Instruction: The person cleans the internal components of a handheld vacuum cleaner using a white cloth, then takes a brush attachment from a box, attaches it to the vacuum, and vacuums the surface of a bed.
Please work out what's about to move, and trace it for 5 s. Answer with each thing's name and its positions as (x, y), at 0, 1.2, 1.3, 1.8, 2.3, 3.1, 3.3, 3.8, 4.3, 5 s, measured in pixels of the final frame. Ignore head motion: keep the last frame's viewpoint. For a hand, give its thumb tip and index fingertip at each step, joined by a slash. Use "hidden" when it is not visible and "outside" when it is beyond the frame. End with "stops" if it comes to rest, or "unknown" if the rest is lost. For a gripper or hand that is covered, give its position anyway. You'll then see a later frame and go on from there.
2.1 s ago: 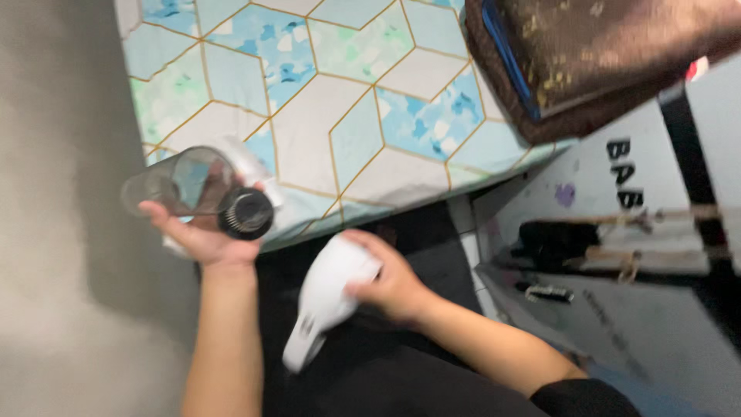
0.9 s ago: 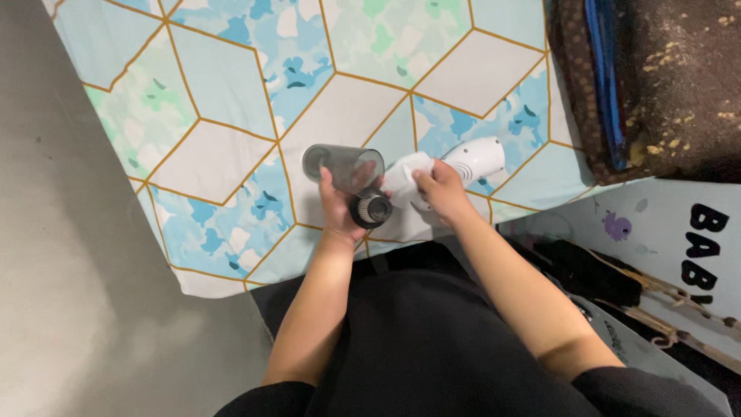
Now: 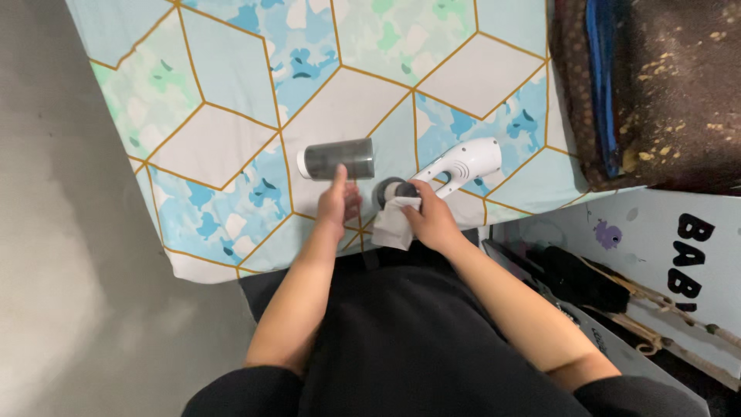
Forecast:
black and white pleated filter: (396, 193) (394, 320) (385, 329) (363, 351) (306, 288) (355, 324) (359, 320) (352, 314) (358, 322) (355, 324)
white tissue sheet: (395, 224) (433, 290) (432, 314) (400, 319) (395, 278) (404, 282) (404, 283) (402, 282) (400, 275) (398, 284)
left hand: (341, 168)/(356, 184) (406, 302)/(410, 283) (394, 312)/(395, 296) (385, 335)/(378, 323) (320, 276)/(301, 243) (378, 311)/(379, 288) (380, 309)/(376, 292) (374, 305)/(373, 294) (381, 313)/(379, 301) (379, 317)/(378, 306)
right hand: (403, 206)/(408, 182) (435, 269)/(430, 259) (463, 286)/(467, 260) (421, 327)/(423, 302) (414, 284)/(408, 281) (399, 296)/(392, 291) (400, 294)/(396, 289) (388, 315)/(394, 303) (402, 296)/(396, 289) (401, 301)/(399, 297)

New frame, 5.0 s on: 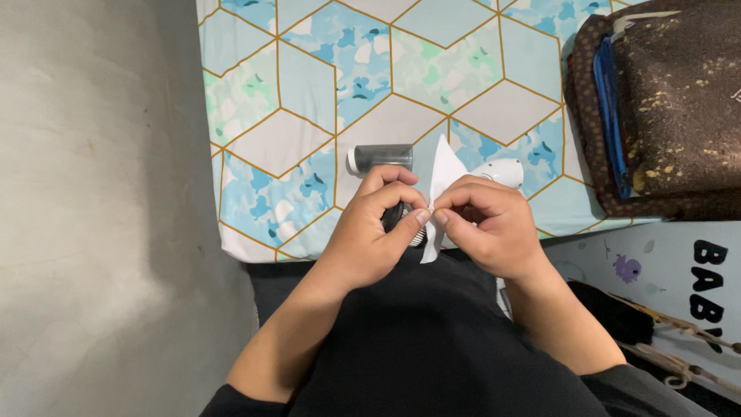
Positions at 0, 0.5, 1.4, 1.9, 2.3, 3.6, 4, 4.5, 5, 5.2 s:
black and white pleated filter: (403, 224) (406, 224) (399, 218) (418, 223) (443, 216) (372, 217) (397, 206) (379, 211) (364, 224) (359, 218)
white tissue sheet: (440, 195) (438, 195) (430, 194) (442, 204) (469, 193) (552, 189) (460, 149) (401, 176) (374, 184) (358, 204)
left hand: (424, 216)/(423, 211) (428, 219)/(425, 214) (427, 216)/(424, 212) (442, 216)/(441, 214) (463, 212)/(462, 207) (340, 195)/(366, 202) (366, 173)/(394, 183) (349, 173)/(381, 186) (353, 189)/(377, 197) (350, 183)/(374, 194)
right hand: (440, 215)/(439, 211) (441, 212)/(441, 211) (441, 212)/(439, 215) (471, 205)/(457, 215) (481, 195)/(473, 202) (575, 166)/(559, 165) (469, 162)/(469, 165) (415, 162)/(435, 178) (388, 209)/(408, 219) (359, 240)/(380, 242)

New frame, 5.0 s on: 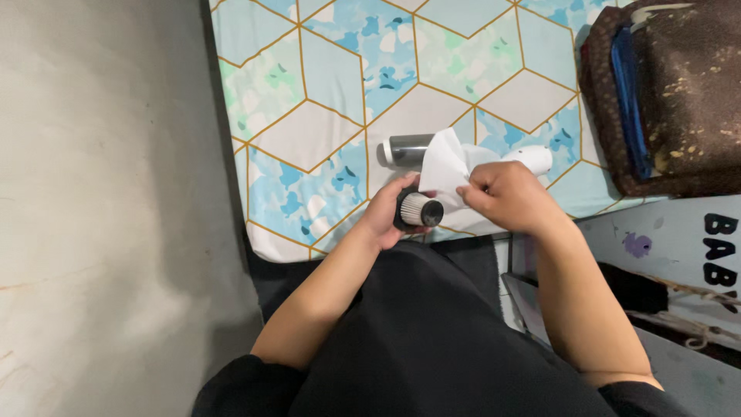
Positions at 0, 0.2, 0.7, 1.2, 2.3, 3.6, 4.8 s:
white tissue sheet: (445, 166) (436, 186) (401, 192) (403, 201) (414, 200) (426, 164) (420, 182)
left hand: (408, 175)/(430, 181) (403, 169)/(423, 180) (377, 155)/(426, 172) (377, 157)/(426, 170) (394, 165)/(439, 182) (388, 146)/(435, 142) (405, 158)/(445, 151)
right hand: (462, 190)/(481, 199) (440, 221)/(461, 223) (390, 239)/(402, 237) (421, 215)/(438, 186) (428, 225)/(442, 188) (445, 193)/(454, 188) (420, 238)/(425, 225)

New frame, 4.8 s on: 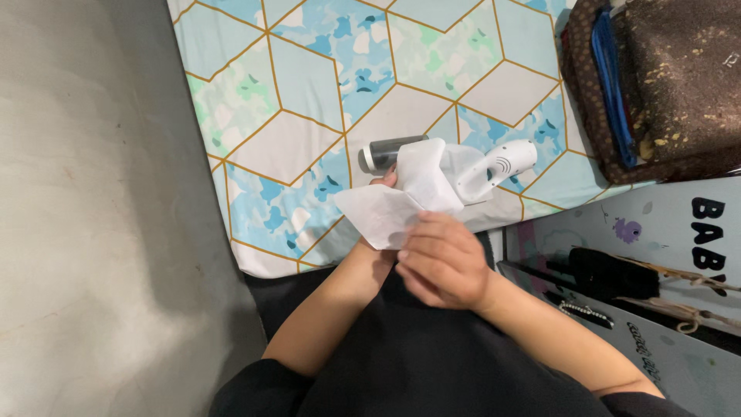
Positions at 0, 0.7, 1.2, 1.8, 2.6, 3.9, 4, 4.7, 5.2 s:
transparent grey dust cup: (391, 153) (391, 153) (391, 153) (391, 153) (408, 147) (420, 210) (426, 210) (429, 214) (433, 225)
white tissue sheet: (399, 200) (410, 207) (437, 194) (459, 184) (542, 173) (440, 214) (440, 214) (441, 219) (445, 225)
left hand: (384, 173)/(426, 162) (386, 172)/(439, 176) (446, 250)/(405, 151) (469, 206)/(456, 164) (410, 179)/(409, 128) (437, 236)/(403, 184) (432, 239)/(404, 184) (436, 236)/(406, 186) (441, 245)/(414, 197)
right hand: (400, 264)/(403, 253) (409, 218)/(435, 177) (439, 204)/(470, 144) (453, 207)/(483, 140) (561, 166)/(543, 152) (430, 257)/(439, 182) (452, 255)/(458, 189) (467, 239)/(461, 227) (478, 252)/(471, 242)

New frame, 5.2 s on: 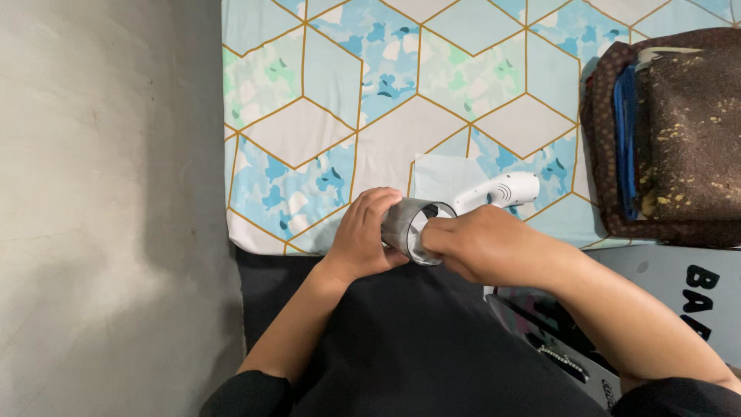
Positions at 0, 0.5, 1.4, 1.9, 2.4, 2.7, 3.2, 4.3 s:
transparent grey dust cup: (409, 227) (413, 230) (416, 219) (416, 220) (409, 200) (407, 199) (408, 204) (416, 201)
white tissue sheet: (421, 231) (430, 228) (444, 217) (443, 218) (442, 211) (438, 216) (435, 220) (421, 215)
left hand: (416, 251)/(397, 198) (414, 257)/(406, 201) (413, 244)/(402, 192) (414, 246)/(404, 195) (403, 204)/(397, 186) (412, 204)/(393, 184) (403, 207)/(397, 188) (418, 223)/(390, 175)
right hand: (446, 262)/(441, 249) (441, 263)/(436, 251) (450, 243)/(442, 225) (440, 244)/(445, 233) (438, 215)/(437, 220) (434, 207)/(431, 221) (435, 213)/(429, 226) (482, 227)/(458, 192)

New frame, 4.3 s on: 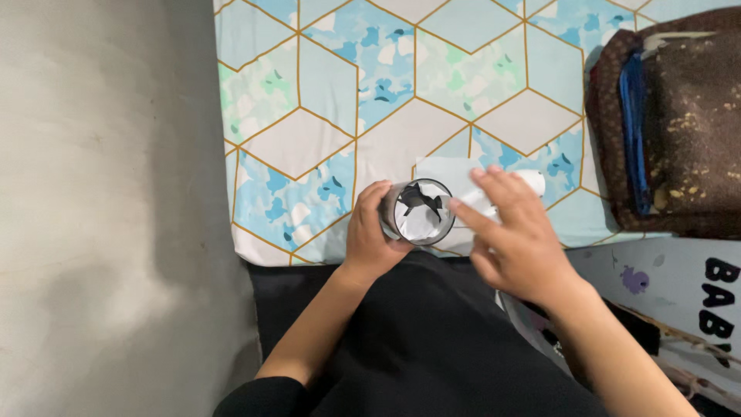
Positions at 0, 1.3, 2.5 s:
transparent grey dust cup: (415, 211) (402, 217) (380, 201)
black and white pleated filter: (420, 205) (408, 214) hidden
white tissue sheet: (421, 222) (401, 226) (394, 197)
white tissue sheet: (448, 176) (448, 176) (470, 236)
left hand: (419, 231)/(386, 187) (405, 226)/(375, 196) (481, 248)/(467, 184)
right hand: (482, 237)/(454, 203) (418, 246)/(411, 232) (489, 239)/(481, 237)

